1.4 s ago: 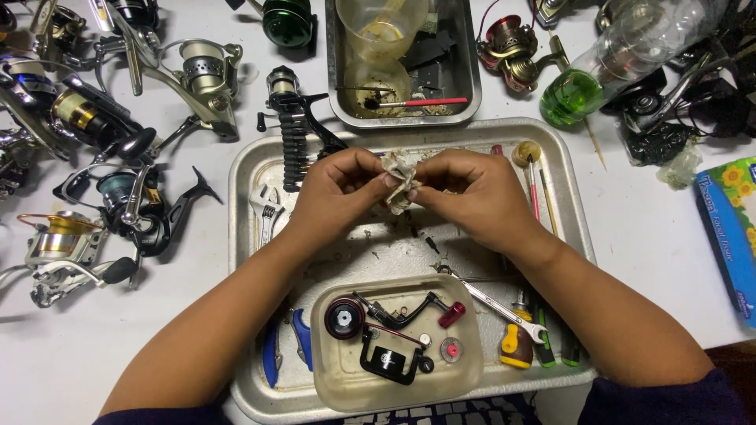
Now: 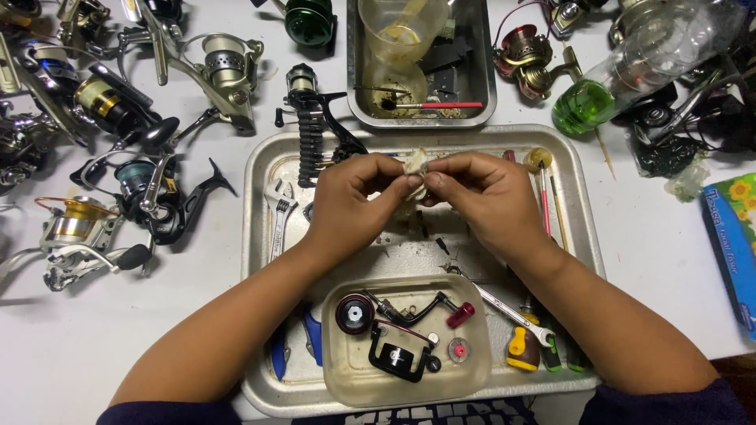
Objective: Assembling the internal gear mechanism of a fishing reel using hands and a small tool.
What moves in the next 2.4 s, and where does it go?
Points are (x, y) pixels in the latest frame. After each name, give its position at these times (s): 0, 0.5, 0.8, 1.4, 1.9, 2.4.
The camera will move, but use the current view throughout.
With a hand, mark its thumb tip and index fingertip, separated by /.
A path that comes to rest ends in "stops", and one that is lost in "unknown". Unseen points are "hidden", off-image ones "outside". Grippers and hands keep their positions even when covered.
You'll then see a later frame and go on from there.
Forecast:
crumpled stained white tissue: (413, 179) (416, 190) (415, 188) (479, 175) (550, 212) (518, 282)
left hand: (413, 177)/(411, 167) (414, 181)/(416, 174) (412, 177)/(410, 160) (477, 162)/(477, 160) (560, 189)/(561, 197) (512, 254)/(551, 236)
right hand: (432, 178)/(430, 166) (434, 178)/(431, 174) (428, 178)/(426, 169) (494, 167)/(496, 156) (572, 208)/(572, 190) (622, 204)/(596, 182)

